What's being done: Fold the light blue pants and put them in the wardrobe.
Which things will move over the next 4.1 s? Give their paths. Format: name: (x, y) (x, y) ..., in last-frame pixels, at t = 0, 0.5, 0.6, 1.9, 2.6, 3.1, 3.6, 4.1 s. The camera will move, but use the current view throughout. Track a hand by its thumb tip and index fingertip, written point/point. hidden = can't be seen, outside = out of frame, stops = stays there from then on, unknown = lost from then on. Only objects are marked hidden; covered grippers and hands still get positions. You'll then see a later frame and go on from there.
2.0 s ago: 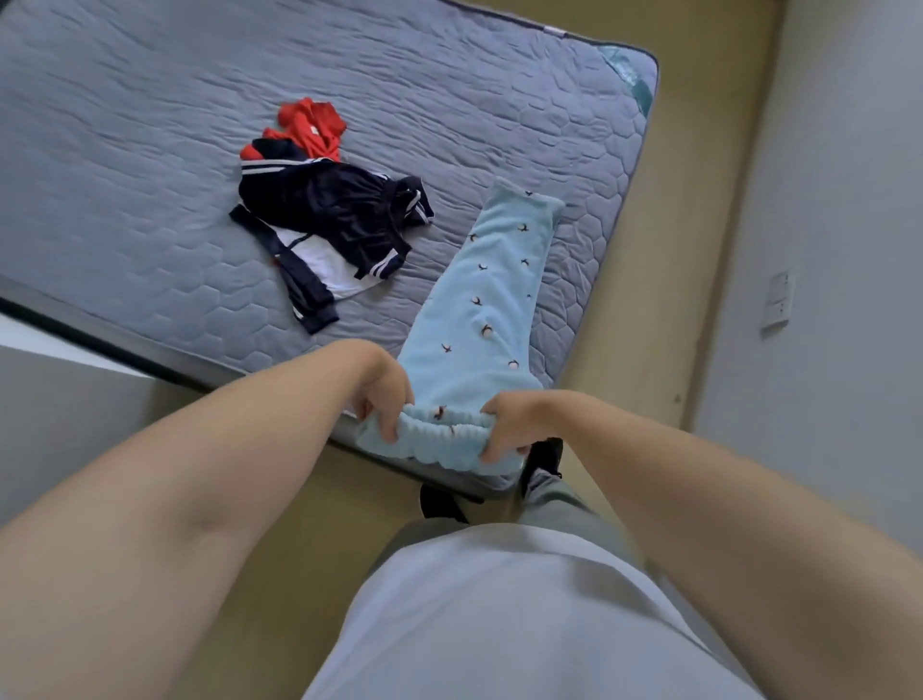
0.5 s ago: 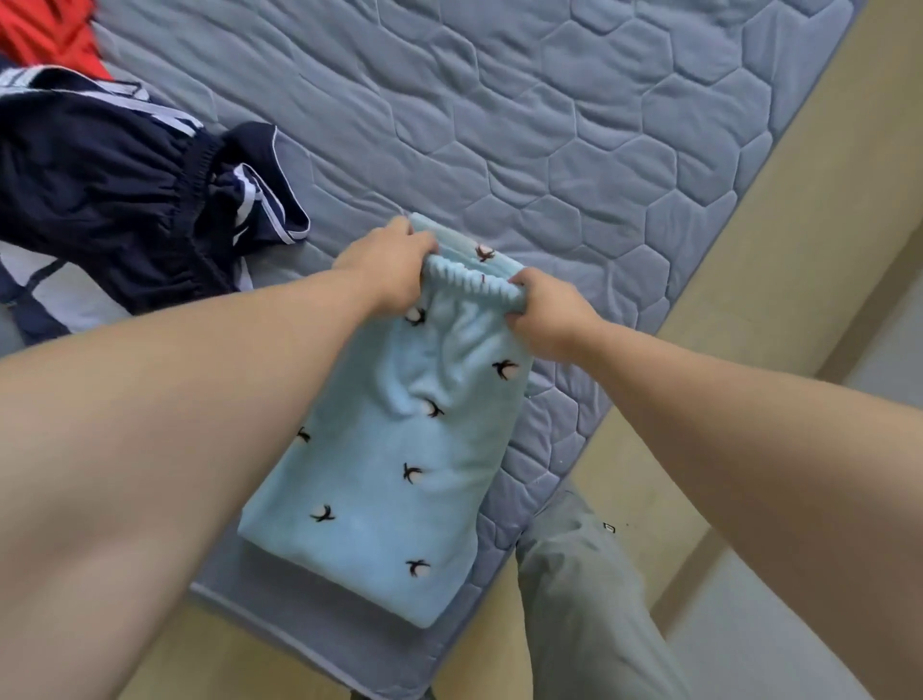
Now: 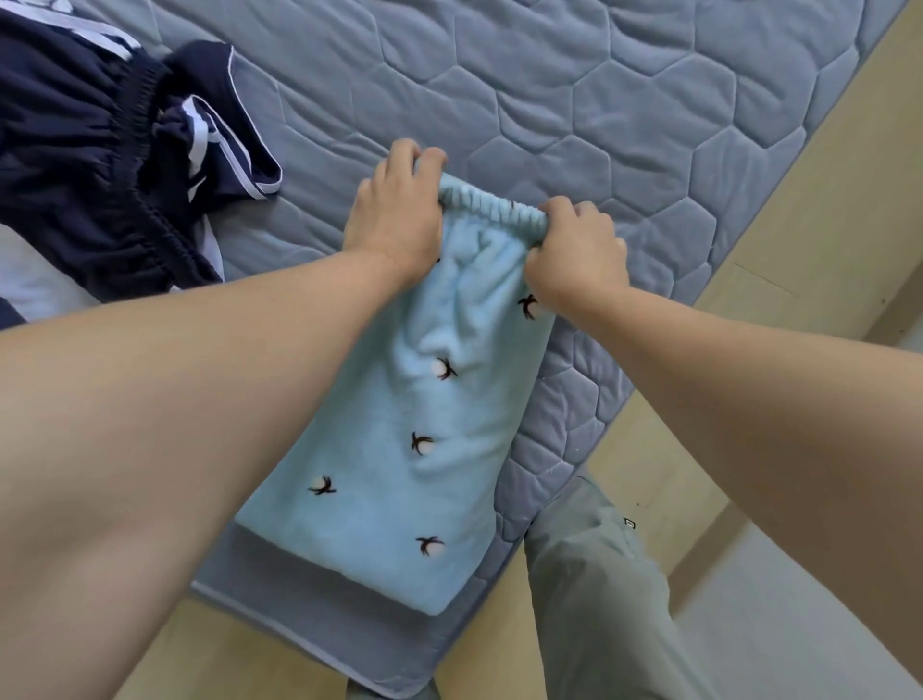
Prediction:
light blue fleece pants: (414, 411) (410, 409) (425, 395) (324, 525) (327, 501) (329, 501) outside hidden
left hand: (422, 207)/(432, 166) (415, 214)/(442, 150) (413, 242)/(406, 185) (274, 464)/(295, 452) (258, 529)/(261, 514) (288, 521)/(298, 518) outside unknown
right hand: (542, 250)/(540, 222) (499, 289)/(523, 247) (506, 292)/(513, 240) (245, 529)/(303, 484) (323, 563)/(318, 541) (342, 581)/(350, 630) outside unknown

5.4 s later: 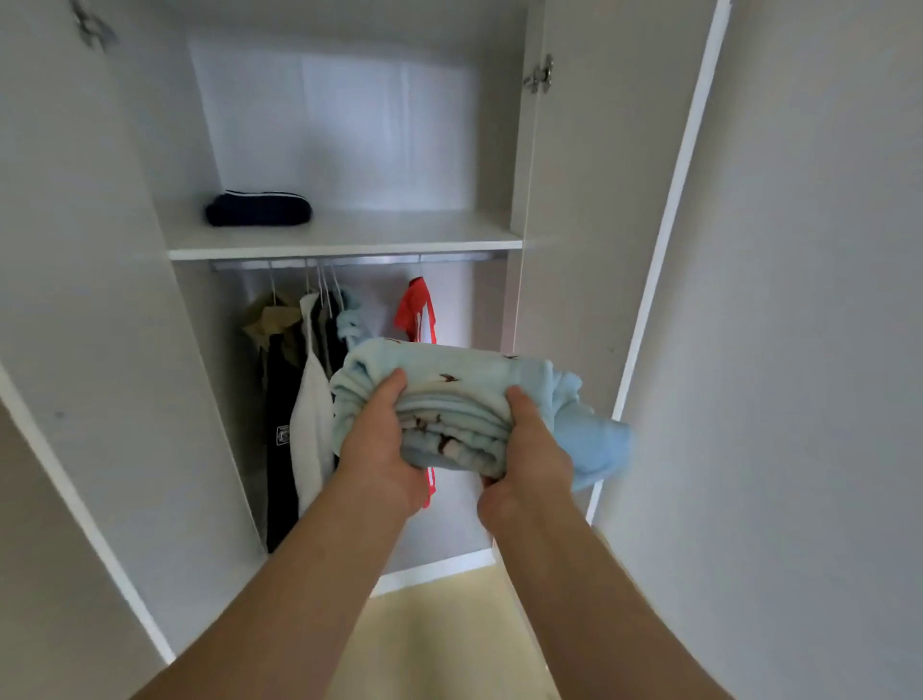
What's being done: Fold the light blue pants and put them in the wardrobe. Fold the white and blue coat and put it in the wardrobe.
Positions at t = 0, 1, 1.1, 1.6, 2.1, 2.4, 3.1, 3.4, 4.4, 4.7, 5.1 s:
light blue fleece pants: (461, 407) (403, 171) (403, 163) (421, 201) (431, 197) (439, 198) (443, 191) (444, 190) (438, 186) (438, 186) hidden
left hand: (413, 369)/(435, 386) (376, 151)/(391, 156) (379, 144)/(392, 148) (404, 208)/(393, 214) (415, 225)/(423, 195) (426, 221)/(428, 198) (433, 215)/(438, 198) (435, 216)/(440, 199) (439, 199)/(441, 192) (489, 257)/(493, 253) (629, 354)/(636, 354)
right hand: (500, 383)/(495, 409) (421, 149)/(429, 174) (421, 143)/(429, 167) (451, 193)/(483, 203) (447, 214)/(444, 205) (455, 212)/(453, 206) (460, 211)/(461, 201) (461, 212)/(462, 199) (460, 188)/(460, 178) (507, 247)/(508, 241) (649, 366)/(656, 358)

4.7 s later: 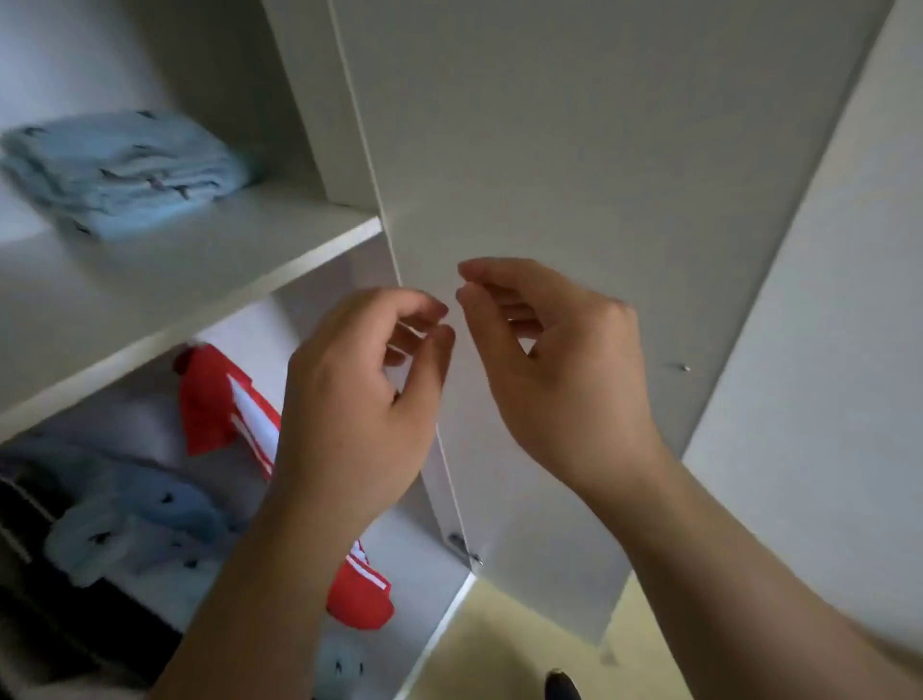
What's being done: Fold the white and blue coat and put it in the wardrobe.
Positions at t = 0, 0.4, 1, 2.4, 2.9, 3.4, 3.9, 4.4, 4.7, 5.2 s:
left hand: (440, 331)/(441, 314) outside unknown
right hand: (484, 290)/(470, 268) outside unknown

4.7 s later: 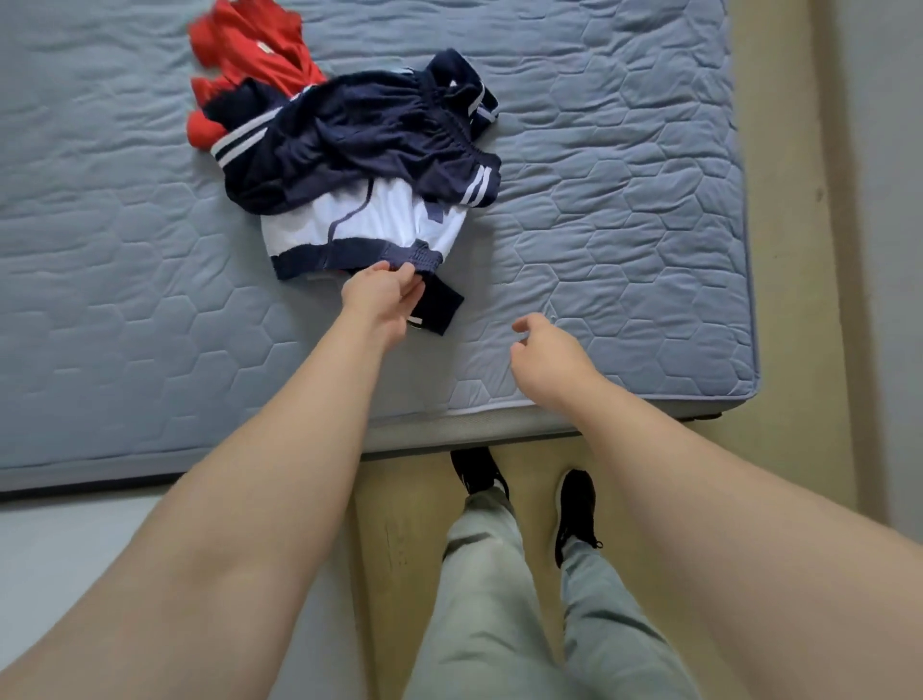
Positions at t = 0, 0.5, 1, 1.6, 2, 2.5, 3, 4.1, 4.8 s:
white and navy zip jacket: (363, 224) (374, 228) (497, 297) outside outside outside hidden hidden (656, 119)
left hand: (413, 270)/(399, 264) (433, 295)/(410, 264) unknown
right hand: (522, 344)/(516, 323) (504, 342)/(518, 262) outside/(665, 81) unknown

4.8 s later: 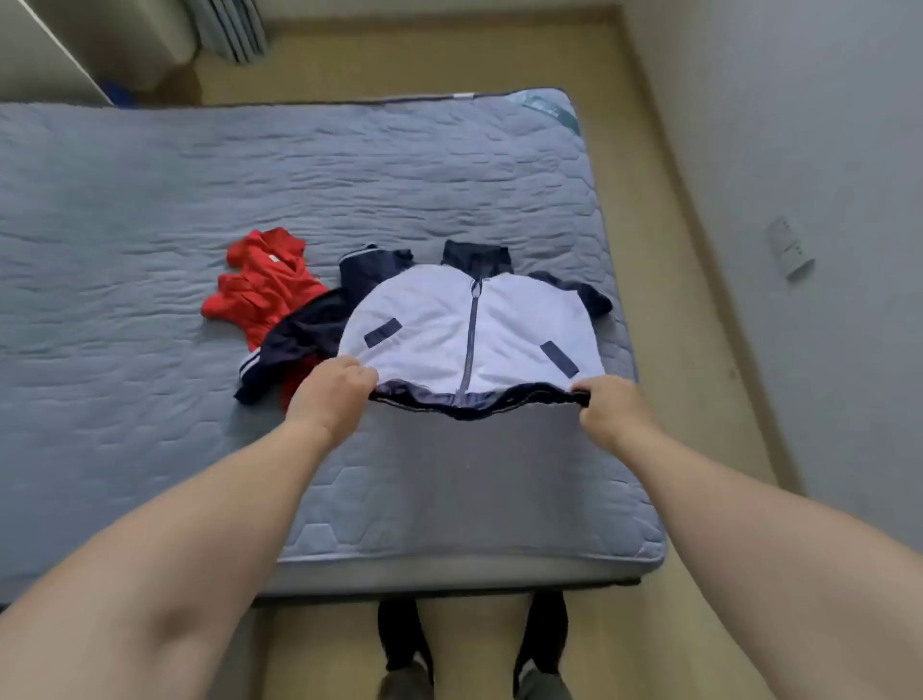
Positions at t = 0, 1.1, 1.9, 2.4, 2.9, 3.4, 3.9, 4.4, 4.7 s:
white and navy zip jacket: (473, 332) (470, 434) (465, 411) (457, 391) stops
left hand: (347, 398)/(359, 396) (394, 563)/(406, 557) (450, 450)/(457, 439) (478, 384)/(478, 375) (478, 389)/(478, 372) (478, 395)/(473, 372) stops
right hand: (597, 409)/(567, 402) (558, 570)/(551, 570) (518, 414)/(512, 416) (477, 355)/(476, 356) (477, 356)/(476, 356) (470, 359)/(476, 358) (476, 358)/(474, 355) (474, 349)/(475, 354) (485, 304)/(479, 300)

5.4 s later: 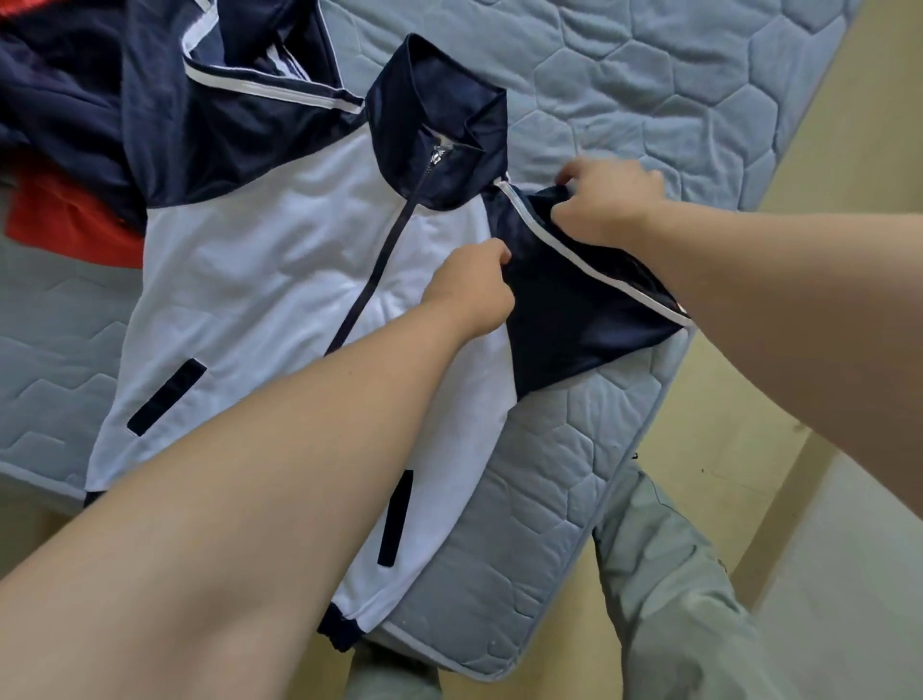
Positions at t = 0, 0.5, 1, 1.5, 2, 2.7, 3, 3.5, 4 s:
white and navy zip jacket: (339, 296) (359, 306) (334, 341) (327, 350) (334, 351) (321, 369) (316, 373) (322, 366) (315, 376)
left hand: (487, 284)/(503, 255) (512, 302)/(505, 316) (516, 371)/(515, 396) (470, 410)/(469, 412) (170, 375)/(185, 373) (154, 471)/(163, 470) (238, 455)/(261, 462) (208, 450)/(209, 451) (237, 408)/(225, 397)
right hand: (566, 212)/(554, 195) (656, 345)/(657, 336) (554, 324)/(564, 344) (536, 304)/(524, 317) (484, 298)/(494, 290) (404, 348)/(402, 335) (423, 342)/(436, 315) (367, 377)/(370, 352) (387, 423)/(366, 404)

